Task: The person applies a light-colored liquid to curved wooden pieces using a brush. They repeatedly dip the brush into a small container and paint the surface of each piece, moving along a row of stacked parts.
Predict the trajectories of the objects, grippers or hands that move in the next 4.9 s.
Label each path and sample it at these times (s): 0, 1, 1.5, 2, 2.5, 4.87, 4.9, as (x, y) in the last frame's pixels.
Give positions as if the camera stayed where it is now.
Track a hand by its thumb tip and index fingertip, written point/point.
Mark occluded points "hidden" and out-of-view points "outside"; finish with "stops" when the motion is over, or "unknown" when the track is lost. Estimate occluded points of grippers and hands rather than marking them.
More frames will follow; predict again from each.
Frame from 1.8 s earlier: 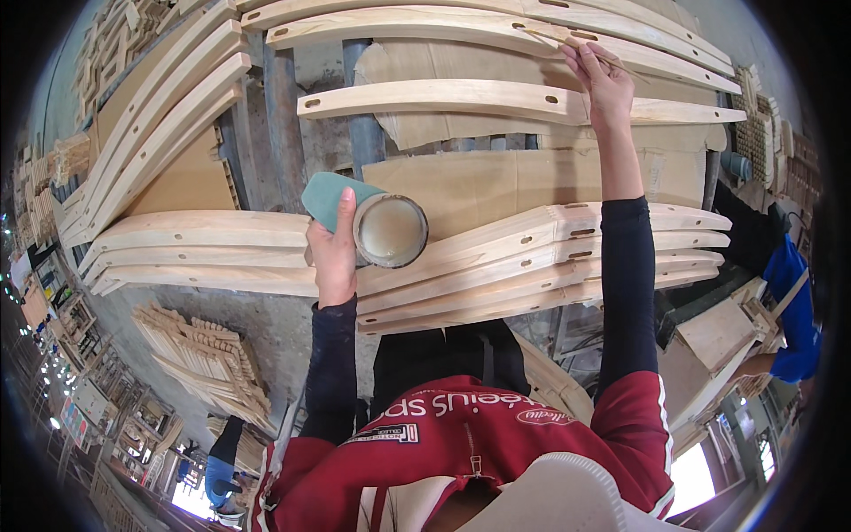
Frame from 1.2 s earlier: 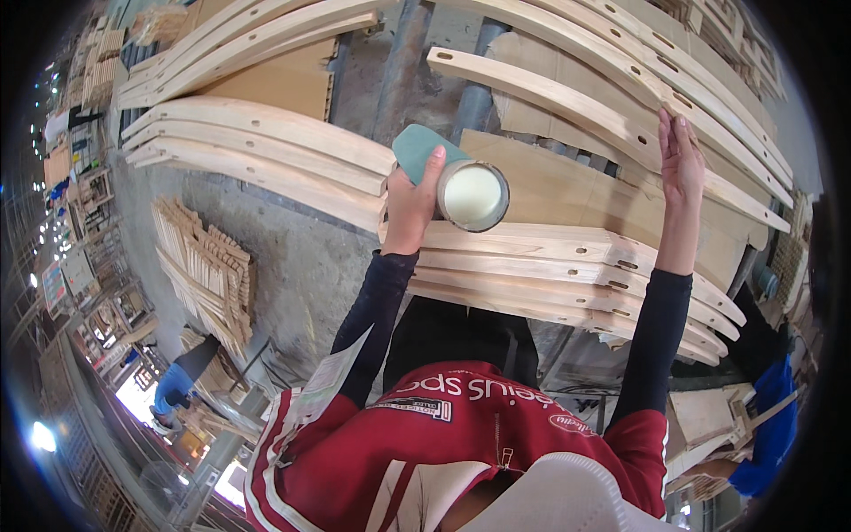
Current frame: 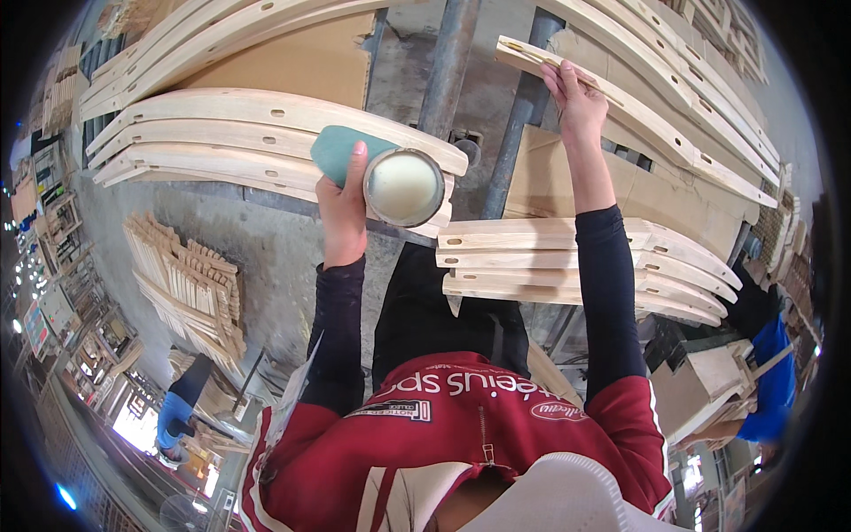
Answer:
small glue cup with teal tab: (398, 184) (373, 174) (370, 176) (367, 178) (365, 167) (432, 247) (425, 246)
thin wooden brush: (564, 72) (568, 80) (572, 83) (572, 77) (609, 100) (552, 294) (551, 292)
left hand: (356, 147)/(368, 151) (334, 133)/(347, 137) (330, 136)/(345, 139) (327, 141)/(340, 142) (323, 130)/(335, 130) (397, 224)/(401, 210) (388, 226)/(392, 213)
right hand: (566, 64)/(560, 64) (571, 80)/(576, 75) (575, 85)/(583, 82) (567, 71)/(570, 69) (615, 93)/(612, 94) (566, 303)/(555, 291) (569, 304)/(558, 291)

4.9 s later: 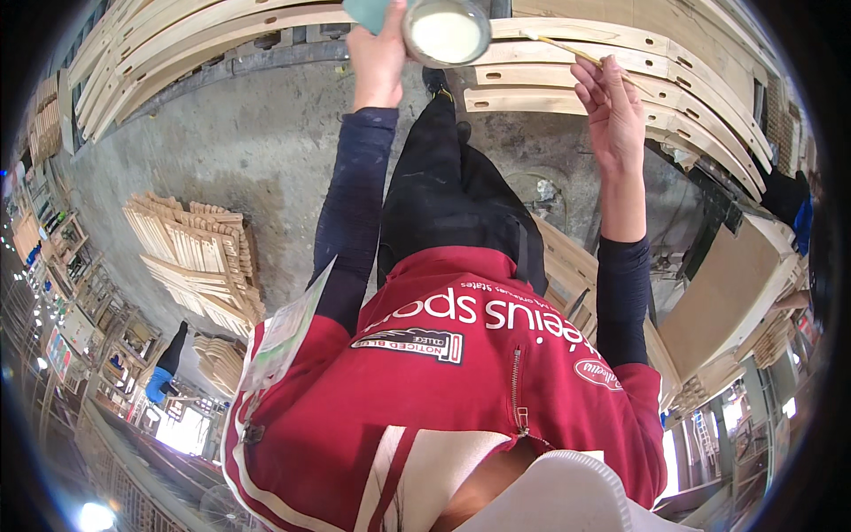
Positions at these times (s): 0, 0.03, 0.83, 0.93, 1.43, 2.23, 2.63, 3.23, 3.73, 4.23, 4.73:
small glue cup with teal tab: (441, 29) (434, 30) (371, 84) (370, 84) (367, 88) (360, 94) (357, 100) (353, 103) (350, 102) (342, 108) (355, 42)
thin wooden brush: (590, 60) (589, 61) (537, 82) (539, 81) (549, 78) (553, 88) (543, 107) (545, 108) (546, 109) (551, 113) (591, 75)
left hand: outside/(400, 2) (388, 3)/(391, 7) (331, 68)/(337, 67) (330, 69)/(336, 67) (328, 73)/(334, 71) (321, 82)/(327, 80) (317, 88)/(323, 84) (309, 88)/(321, 89) (310, 92)/(315, 85) (298, 97)/(310, 98) (310, 18)/(321, 23)
right hand: (610, 62)/(593, 60) (613, 65)/(596, 63) (549, 72)/(549, 74) (553, 74)/(553, 77) (558, 73)/(558, 75) (563, 87)/(553, 84) (544, 100)/(541, 99) (545, 103)/(547, 104) (546, 102)/(547, 103) (549, 110)/(547, 107) (601, 74)/(583, 68)

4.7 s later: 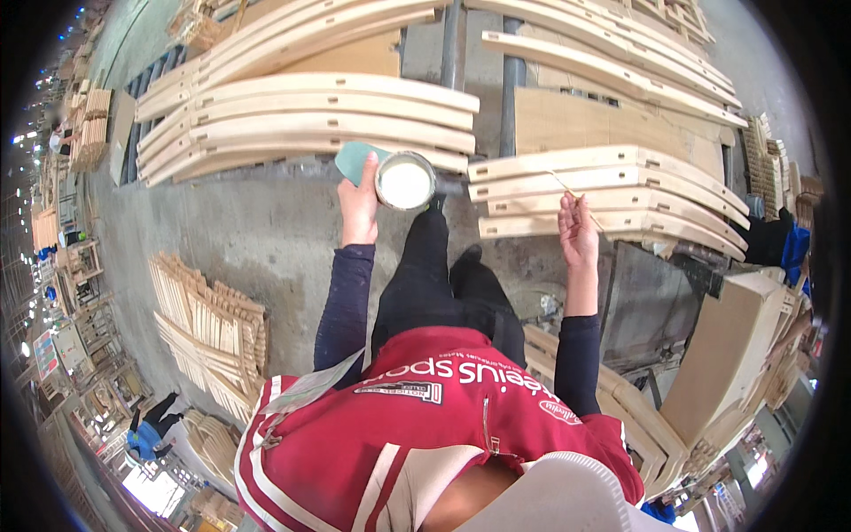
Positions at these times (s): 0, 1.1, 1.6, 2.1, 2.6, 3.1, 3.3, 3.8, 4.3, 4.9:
small glue cup with teal tab: (400, 180) (374, 68) (379, 65) (380, 64) (381, 68) (380, 65) (384, 63) (386, 66) stops
thin wooden brush: (577, 201) outside outside outside outside (519, 7) (521, 17) stops
left hand: (370, 154)/(375, 158) (354, 44)/(362, 56) (360, 41)/(368, 52) (361, 41)/(370, 53) (361, 44)/(369, 56) (361, 40)/(369, 50) (365, 37)/(373, 48) (369, 41)/(374, 49) (373, 40)/(378, 49) (372, 38)/(383, 50)
right hand: (585, 199)/(571, 196) outside outside outside outside outside/(521, 7) (527, 12)/(530, 19) stops

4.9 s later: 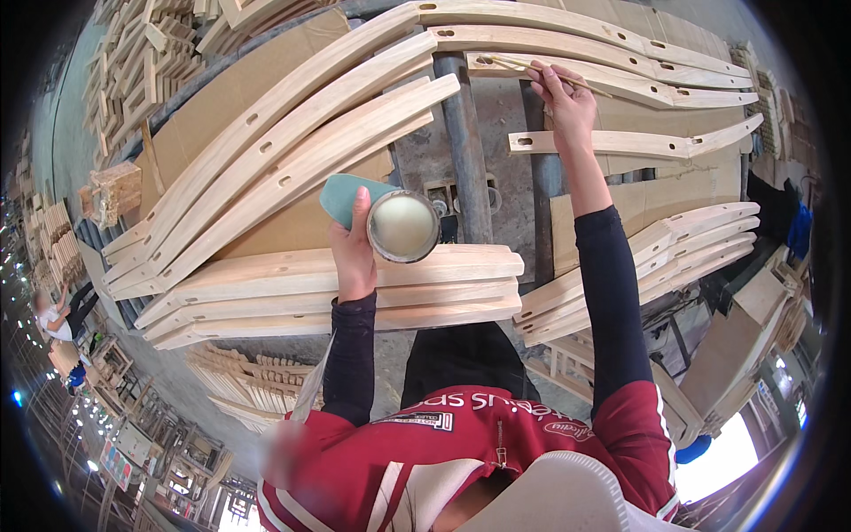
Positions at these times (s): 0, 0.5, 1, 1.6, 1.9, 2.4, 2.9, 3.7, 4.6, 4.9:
small glue cup with teal tab: (398, 223) (399, 235) (459, 280) (450, 378) (406, 403) (313, 418) (292, 394) (334, 348) (306, 359) (303, 356)
thin wooden brush: (548, 73) (554, 74) (610, 231) (543, 400) (487, 456) (377, 461) (343, 441) (382, 394) (422, 338) (419, 339)
left hand: (357, 192)/(375, 192) (360, 205)/(365, 199) (423, 264)/(430, 255) (422, 380)/(429, 367) (366, 413)/(374, 388) (276, 417)/(287, 394) (256, 385)/(270, 370) (302, 335)/(314, 326) (280, 346)/(288, 336) (275, 343)/(285, 335)
right hand: (548, 69)/(549, 66) (559, 75)/(561, 69) (624, 239)/(610, 224) (556, 405)/(551, 396) (479, 459)/(482, 450) (360, 450)/(362, 453) (336, 442)/(340, 434) (378, 395)/(380, 385) (406, 333)/(415, 327) (401, 332)/(412, 328)

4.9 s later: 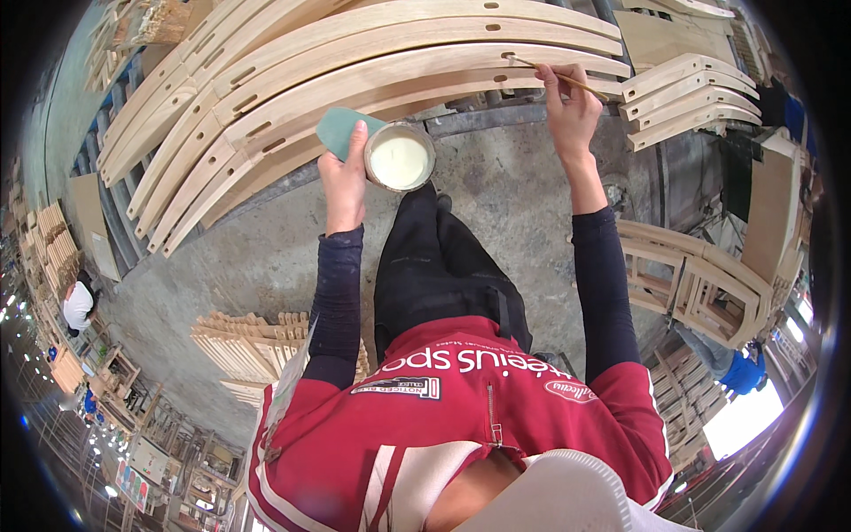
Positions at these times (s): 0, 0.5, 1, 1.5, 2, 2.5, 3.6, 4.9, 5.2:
small glue cup with teal tab: (395, 154) (390, 153) (386, 152) (380, 146) (373, 144) (362, 130) (363, 88) (424, 5) (422, 19)
thin wooden brush: (561, 77) (559, 77) (565, 79) (572, 59) (547, 30) (539, 29) (532, 24) (517, 12) outside
right hand: (542, 67)/(549, 70) (540, 68)/(545, 69) (553, 69)/(553, 72) (576, 53)/(569, 54) (529, 26)/(533, 28) (529, 28)/(536, 25) (517, 18)/(529, 25) (535, 4)/(528, 7) outside

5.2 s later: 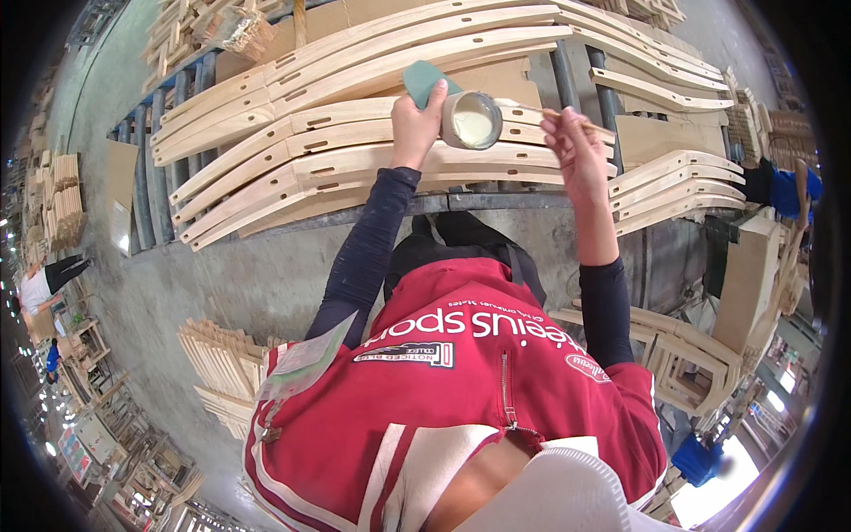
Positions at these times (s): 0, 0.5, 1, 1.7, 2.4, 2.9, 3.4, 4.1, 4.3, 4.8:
small glue cup with teal tab: (468, 118) (439, 135) (426, 142) (419, 148) (414, 143) (461, 99) (462, 82) (432, 94) (419, 103) (415, 103)
thin wooden brush: (558, 118) (555, 114) (557, 114) (551, 117) (557, 113) (545, 98) (529, 72) (519, 29) stops
left hand: (442, 83)/(441, 100) (412, 104)/(415, 114) (397, 113)/(401, 124) (391, 119)/(395, 130) (387, 113)/(389, 125) (435, 63)/(431, 84) (433, 50)/(432, 69) (405, 65)/(410, 82) (395, 74)/(398, 89) (392, 74)/(395, 89)
right hand: (570, 114)/(561, 112) (547, 108)/(552, 112) (552, 108)/(554, 113) (543, 113)/(549, 117) (552, 109)/(555, 109) (531, 95)/(534, 98) (537, 65)/(532, 68) (518, 23)/(521, 29) (512, 30)/(516, 35) (519, 26)/(521, 35)

